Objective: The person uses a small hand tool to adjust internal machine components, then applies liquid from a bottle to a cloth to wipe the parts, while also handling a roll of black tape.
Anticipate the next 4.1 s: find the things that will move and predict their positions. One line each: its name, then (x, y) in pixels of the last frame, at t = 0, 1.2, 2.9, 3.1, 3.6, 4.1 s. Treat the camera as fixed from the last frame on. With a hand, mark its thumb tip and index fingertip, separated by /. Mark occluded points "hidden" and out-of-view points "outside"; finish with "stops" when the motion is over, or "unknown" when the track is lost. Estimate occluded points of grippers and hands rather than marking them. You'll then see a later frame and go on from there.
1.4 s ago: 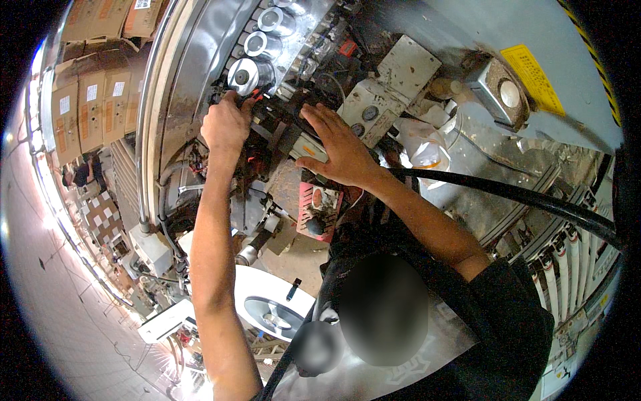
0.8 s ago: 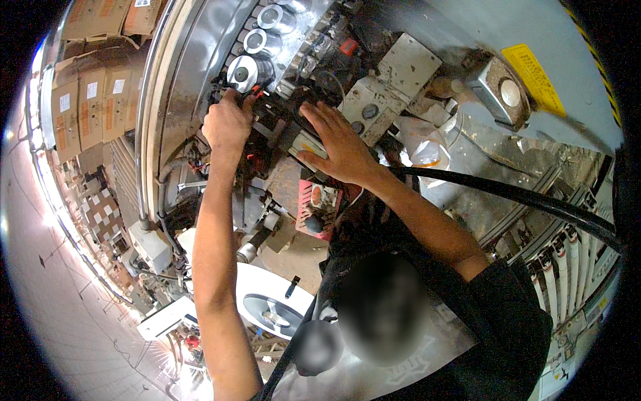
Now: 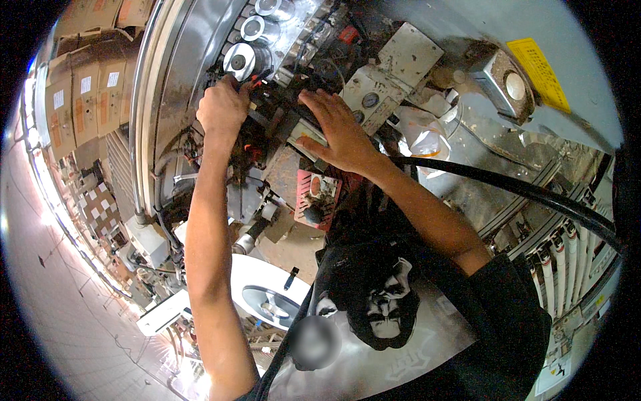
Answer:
orange and black utility knife: (248, 83) (223, 89) (247, 84) (246, 82) (257, 81) (283, 93)
left hand: (251, 85)/(233, 86) (230, 97)/(216, 102) (246, 87)/(231, 86) (246, 88)/(231, 87) (259, 90)/(241, 92) (279, 102)/(272, 97)

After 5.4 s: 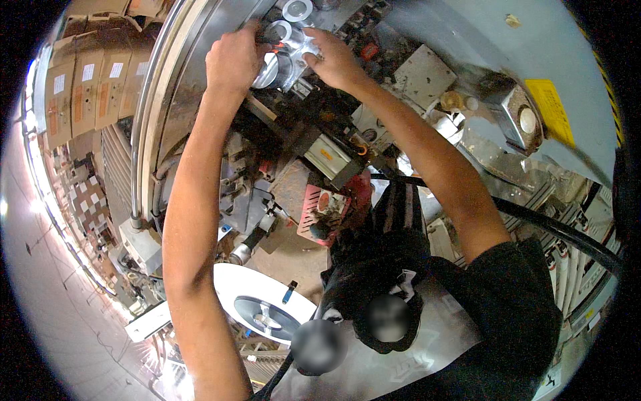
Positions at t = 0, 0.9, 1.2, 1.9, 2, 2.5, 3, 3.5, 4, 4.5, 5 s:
left hand: (263, 47)/(258, 31) (274, 61)/(251, 55) (268, 51)/(226, 50) (257, 38)/(249, 29) (255, 41)/(246, 33) (260, 48)/(244, 41) (262, 52)/(247, 48) (260, 51)/(248, 47) (269, 43)/(255, 39) (266, 48)/(251, 44) (267, 52)/(246, 48)
right hand: (303, 55)/(306, 28) (349, 60)/(350, 49) (338, 61)/(339, 47) (311, 38)/(307, 17) (310, 51)/(312, 25) (300, 67)/(290, 38) (303, 64)/(307, 34) (296, 63)/(309, 31) (296, 51)/(311, 23) (289, 73)/(294, 45) (312, 64)/(321, 38)

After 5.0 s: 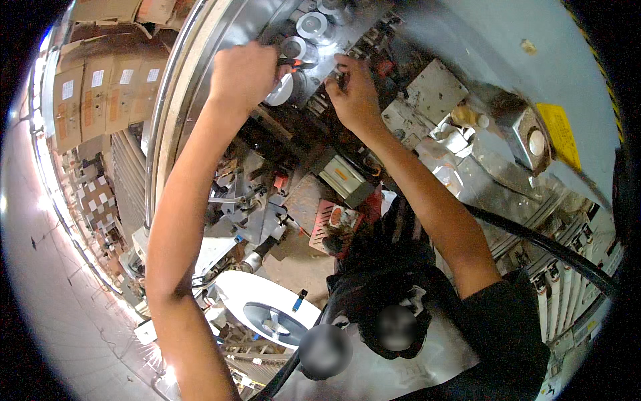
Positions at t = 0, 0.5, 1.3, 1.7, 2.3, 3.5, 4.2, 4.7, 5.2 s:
orange and black utility knife: (285, 62) (288, 82) (288, 63) (289, 62) (286, 61) (288, 59) (279, 62) (283, 62) (290, 57)
left hand: (285, 69)/(263, 65) (292, 90)/(268, 80) (277, 61)/(267, 57) (277, 60)/(278, 47) (278, 61)/(276, 49) (278, 60)/(274, 47) (287, 63)/(274, 53) (283, 66)/(271, 56) (286, 59)/(281, 46)
right hand: (329, 82)/(339, 56) (348, 77)/(350, 46) (293, 50)/(288, 43) (305, 48)/(293, 39) (300, 56)/(292, 48) (307, 52)/(303, 42) (295, 59)/(288, 51) (294, 62)/(291, 52) (305, 54)/(300, 45)

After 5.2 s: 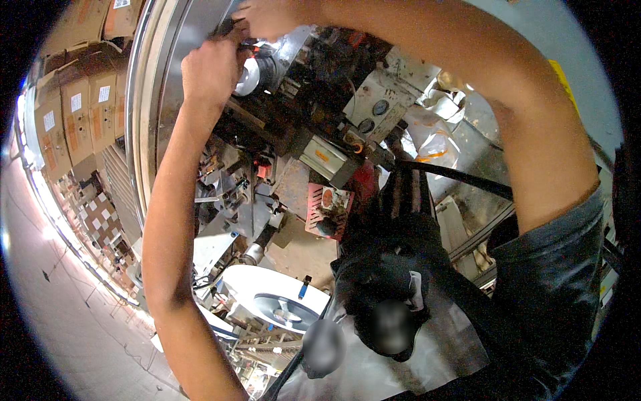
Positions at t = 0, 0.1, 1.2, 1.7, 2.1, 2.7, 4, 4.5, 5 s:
orange and black utility knife: (248, 46) (245, 45) (245, 50) (245, 65) (263, 86) (247, 49) (242, 60) (249, 50) (249, 51)
left hand: (244, 49)/(237, 37) (241, 51)/(236, 39) (239, 55)/(233, 40) (246, 73)/(227, 60) (249, 95)/(236, 86) (245, 54)/(235, 40) (238, 64)/(225, 53) (243, 53)/(237, 40) (245, 52)/(237, 41)
right hand: (268, 39)/(261, 31) (265, 42)/(255, 33) (266, 50)/(248, 33) (292, 73)/(296, 70) (351, 93)/(346, 85) (289, 47)/(278, 29) (332, 65)/(332, 55) (271, 59)/(280, 25) (285, 45)/(294, 16)

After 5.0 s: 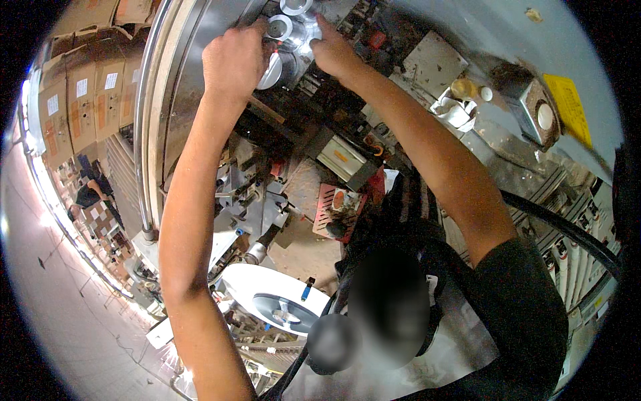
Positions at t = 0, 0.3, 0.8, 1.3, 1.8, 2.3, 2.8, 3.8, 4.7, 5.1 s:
orange and black utility knife: (272, 45) (269, 47) (267, 48) (279, 47) (269, 54) (256, 48) (278, 44) (274, 42) (292, 15) (295, 12)
left hand: (269, 45)/(261, 34) (269, 46)/(262, 34) (265, 47)/(258, 37) (278, 48)/(272, 34) (269, 61)/(249, 50) (253, 51)/(238, 41) (275, 42)/(272, 31) (268, 45)/(261, 35) (286, 17)/(281, 7) (292, 14)/(287, 1)
right hand: (307, 43)/(317, 14) (313, 54)/(309, 26) (304, 55)/(305, 27) (296, 54)/(308, 25) (304, 67)/(302, 36) (321, 60)/(325, 40) (289, 66)/(305, 21) (302, 62)/(296, 35) (318, 41)/(317, 10) (319, 24)/outside

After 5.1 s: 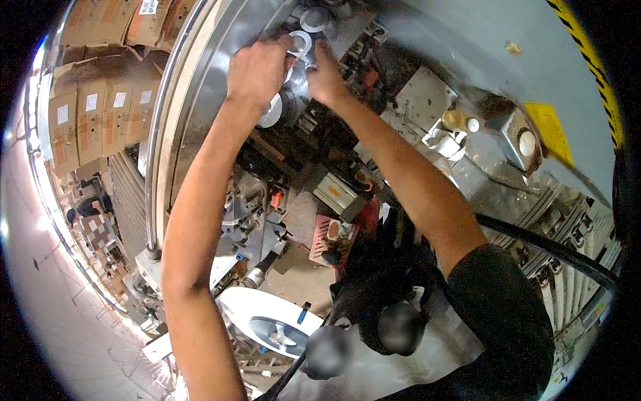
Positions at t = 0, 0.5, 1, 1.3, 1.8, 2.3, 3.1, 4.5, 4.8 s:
orange and black utility knife: (291, 58) (292, 58) (291, 63) (285, 60) (287, 62) (285, 63) (288, 177) (362, 273) (370, 281)
left hand: (289, 61)/(284, 48) (291, 60)/(281, 49) (292, 61)/(285, 47) (286, 63)/(279, 49) (290, 60)/(282, 47) (286, 63)/(276, 50) (291, 187)/(271, 170) (359, 274)/(361, 264) (383, 294)/(376, 269)
right hand: (313, 67)/(323, 40) (307, 70)/(320, 42) (306, 73)/(316, 45) (310, 69)/(323, 40) (307, 76)/(317, 43) (313, 91)/(314, 58) (335, 170)/(337, 162) (382, 268)/(376, 263) (394, 269)/(384, 265)

